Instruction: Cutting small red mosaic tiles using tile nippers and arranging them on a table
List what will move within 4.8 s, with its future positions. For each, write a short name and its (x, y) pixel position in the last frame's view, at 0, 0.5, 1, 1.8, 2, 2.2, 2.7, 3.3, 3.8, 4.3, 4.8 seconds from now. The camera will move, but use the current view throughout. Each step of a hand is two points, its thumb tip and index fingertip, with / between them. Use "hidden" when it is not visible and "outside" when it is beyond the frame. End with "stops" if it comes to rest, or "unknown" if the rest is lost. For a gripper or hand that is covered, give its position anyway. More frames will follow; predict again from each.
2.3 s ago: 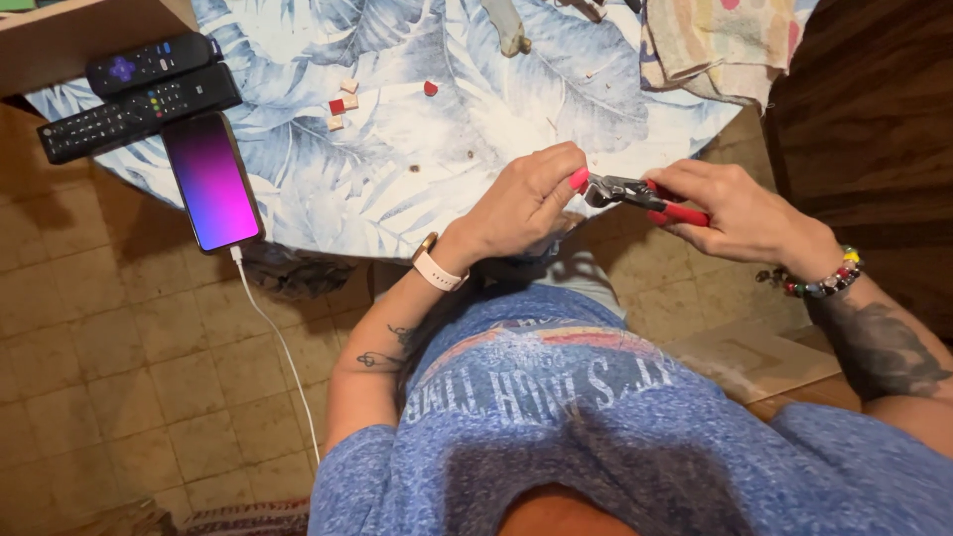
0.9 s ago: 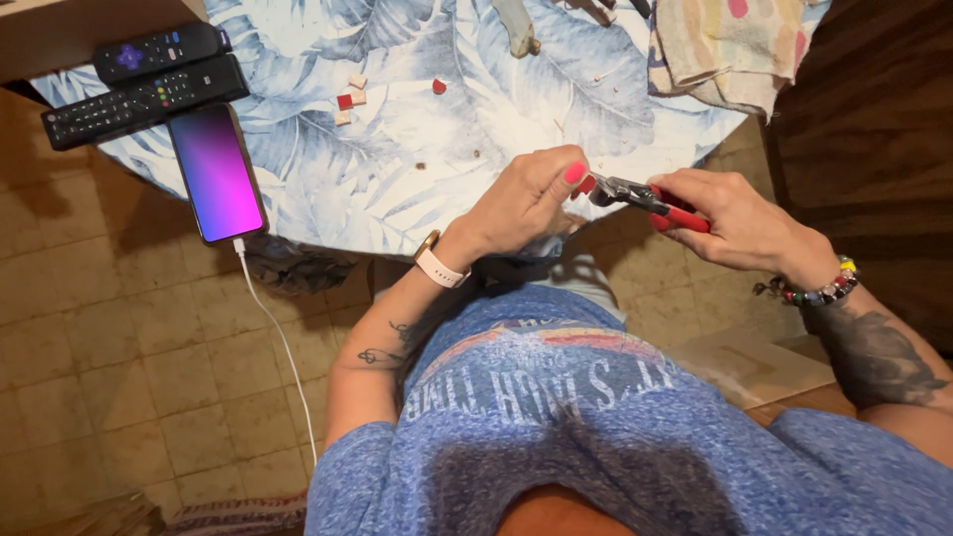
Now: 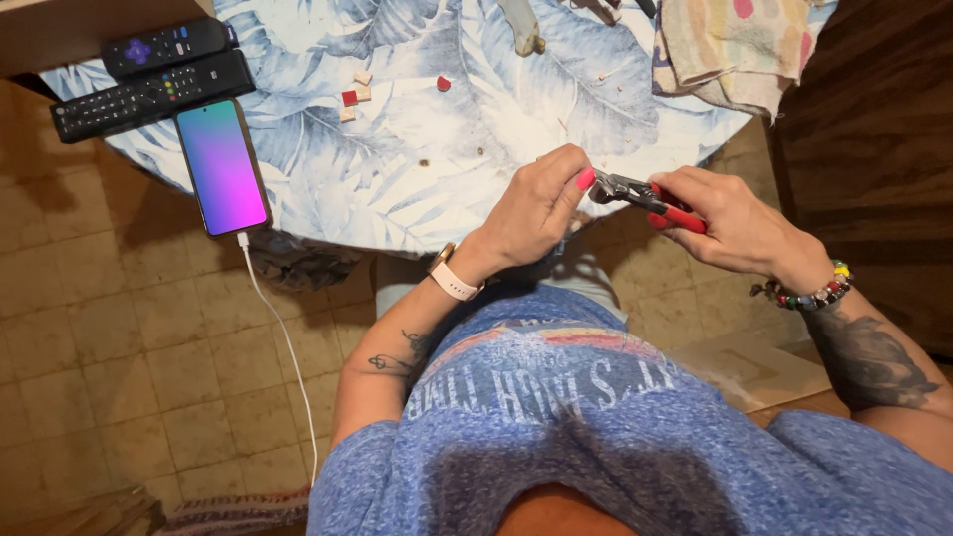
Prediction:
red-handled tile nippers: (643, 197) (644, 196) (644, 197) (644, 197) (642, 196) (650, 172) (632, 69) (634, 62) (641, 57) (641, 59) (778, 134)
small red mosaic tile: (593, 177) (593, 175) (593, 175) (596, 174) (593, 172) (570, 163) (520, 143) (469, 122) (462, 89) (458, 90) (453, 96)
left hand: (585, 173)/(582, 189) (586, 171)/(578, 190) (586, 175)/(578, 190) (586, 172)/(580, 193) (585, 170)/(577, 189) (581, 156)/(575, 168) (470, 115)/(447, 112) (447, 94)/(456, 84) (451, 64)/(456, 50) (453, 71)/(457, 52) (528, 195)/(459, 140)
right hand: (662, 223)/(651, 193) (664, 222)/(649, 187) (662, 223)/(647, 185) (665, 217)/(661, 210) (663, 220)/(646, 192) (645, 204)/(643, 169) (612, 99)/(598, 95) (608, 86)/(599, 86) (616, 78)/(604, 83) (617, 83)/(604, 84) (751, 138)/(737, 117)

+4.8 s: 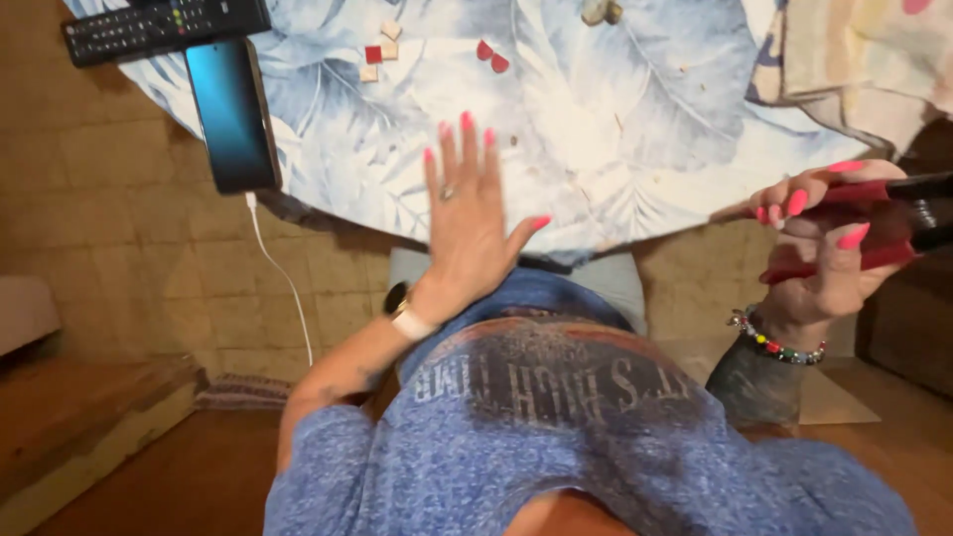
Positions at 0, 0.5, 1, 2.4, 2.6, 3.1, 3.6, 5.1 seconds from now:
red-handled tile nippers: (890, 223) (888, 409) (806, 318) (656, 138) (652, 148) (654, 149) (619, 200) (626, 215)
small red mosaic tile with beige back: (368, 73) (368, 73) (368, 73) (472, 141) (474, 147) (508, 154) (556, 157) (562, 180)
left hand: (554, 213)/(488, 128) (589, 304)/(571, 298) (577, 364)/(619, 329) (410, 136)/(459, 141) (409, 147)/(464, 146) (481, 165)/(497, 157) (527, 166)/(532, 170) (522, 191)/(530, 207)
right hand: (850, 223)/(844, 180) (867, 420)/(867, 347) (778, 344)/(754, 267) (613, 179)/(611, 140) (610, 183)/(607, 155) (617, 196)/(610, 191) (630, 244)/(626, 196) (638, 253)/(628, 199)

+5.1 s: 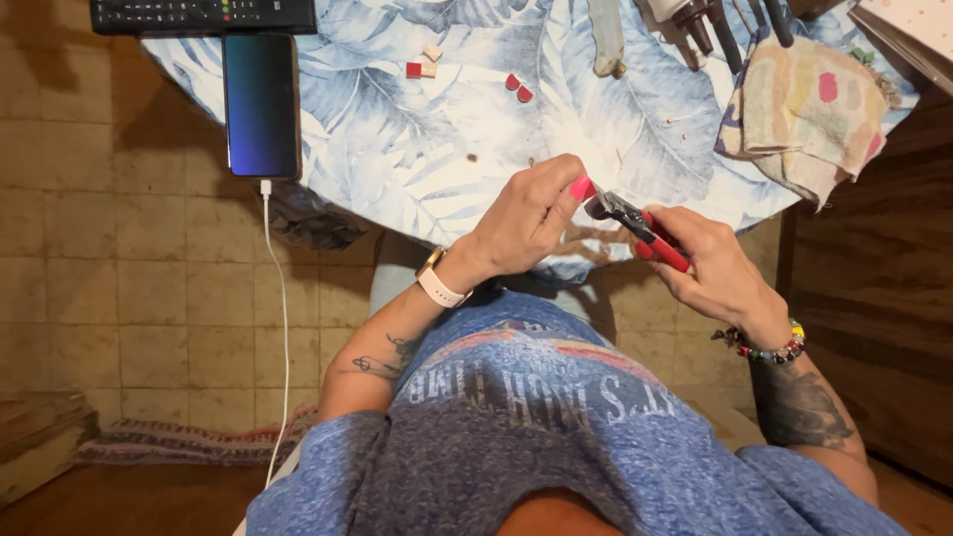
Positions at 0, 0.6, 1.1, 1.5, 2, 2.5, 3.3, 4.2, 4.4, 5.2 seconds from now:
red-handled tile nippers: (637, 226) (642, 229) (665, 243) (688, 249) (694, 254) (691, 249) (693, 255) stops
small red mosaic tile with beige back: (591, 189) (602, 193) (633, 208) (660, 210) (666, 211) (660, 209) (667, 215) (663, 221) stops
left hand: (580, 182)/(577, 201) (592, 188)/(589, 207) (623, 202)/(619, 218) (653, 202)/(649, 218) (659, 204)/(656, 217) (654, 203)/(646, 217) (659, 209)/(654, 222) (657, 215)/(660, 222) (651, 216)/(662, 218) (658, 222)/(653, 234)
right hand: (647, 259)/(639, 213) (655, 268)/(649, 216) (675, 281)/(671, 232) (690, 278)/(693, 249) (693, 292)/(696, 237) (686, 286)/(692, 235) (691, 285)/(694, 239) (698, 289)/(697, 238) (698, 289)/(699, 235) (697, 294)/(692, 246)

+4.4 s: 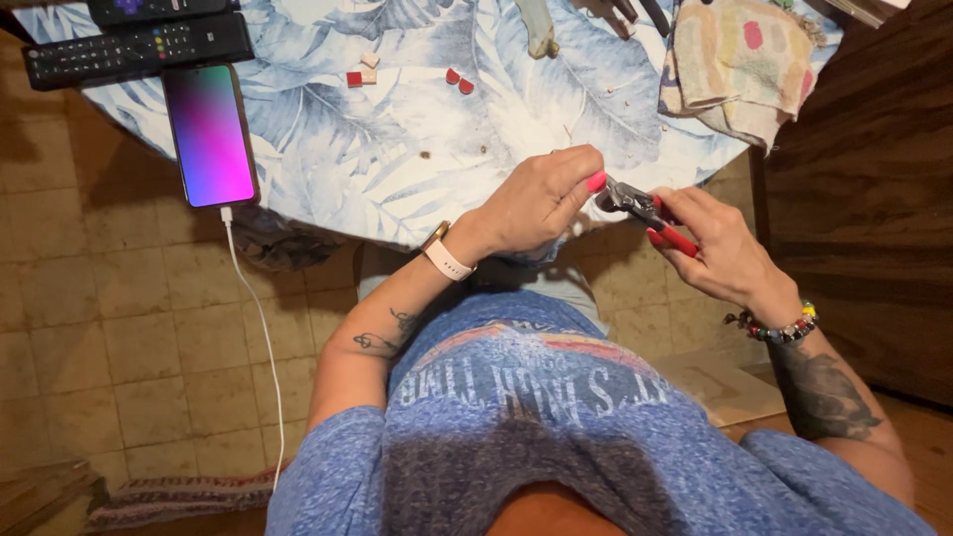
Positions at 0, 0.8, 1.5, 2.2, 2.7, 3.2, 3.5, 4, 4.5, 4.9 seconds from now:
small red mosaic tile with beige back: (605, 183) (608, 185) (617, 189) (610, 187) (611, 191) (614, 192) (614, 193) (614, 194) (619, 197) (610, 203)
left hand: (595, 178)/(608, 179) (601, 182)/(601, 196) (609, 184)/(611, 196) (604, 183)/(611, 184) (602, 187)/(603, 197) (607, 185)/(606, 198) (610, 189)/(596, 200) (611, 188)/(597, 199) (616, 191)/(597, 204) (609, 199)/(585, 206)
right hand: (660, 245)/(651, 193) (661, 250)/(649, 205) (660, 245)/(657, 213) (660, 254)/(647, 204) (657, 254)/(648, 210) (660, 253)/(653, 214) (666, 245)/(657, 203) (666, 242)/(658, 211) stops

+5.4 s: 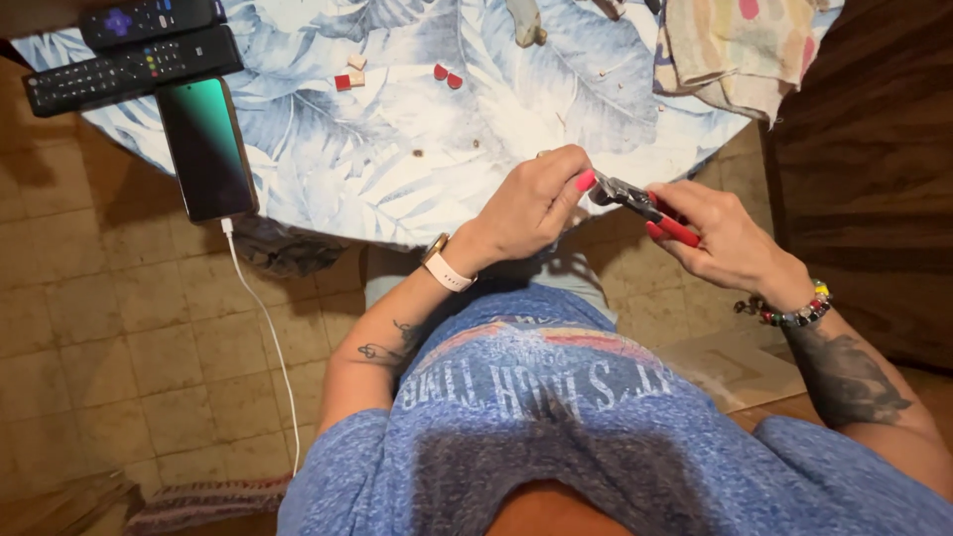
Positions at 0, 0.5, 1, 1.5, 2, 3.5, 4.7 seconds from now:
left hand: (587, 176)/(582, 189) (584, 175)/(575, 190) (592, 176)/(585, 196) (602, 172)/(602, 184) (601, 173)/(592, 187) (598, 182)/(580, 191) (594, 191)/(577, 200)

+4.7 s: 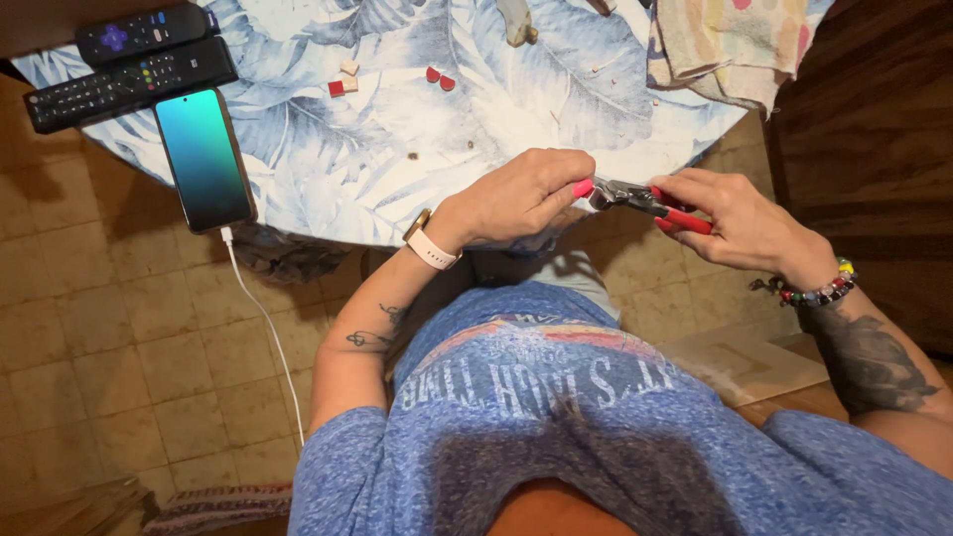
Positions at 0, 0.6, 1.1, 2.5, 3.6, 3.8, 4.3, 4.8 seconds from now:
red-handled tile nippers: (649, 203) (646, 203) (646, 132) (631, 100) (652, 97) (650, 97) stops
small red mosaic tile with beige back: (591, 191) (592, 191) (538, 149) (487, 144) (478, 95) (474, 94) stops
left hand: (587, 186)/(571, 195) (588, 186)/(572, 198) (522, 146)/(512, 152) (490, 153)/(481, 128) (469, 100)/(474, 79) (466, 97)/(468, 83) (464, 93)/(464, 82) (467, 91)/(465, 66)
right hand: (661, 224)/(647, 190) (661, 225)/(648, 198) (617, 172)/(601, 142) (594, 144)/(587, 115) (616, 130)/(607, 108) (615, 132)/(608, 110) stops

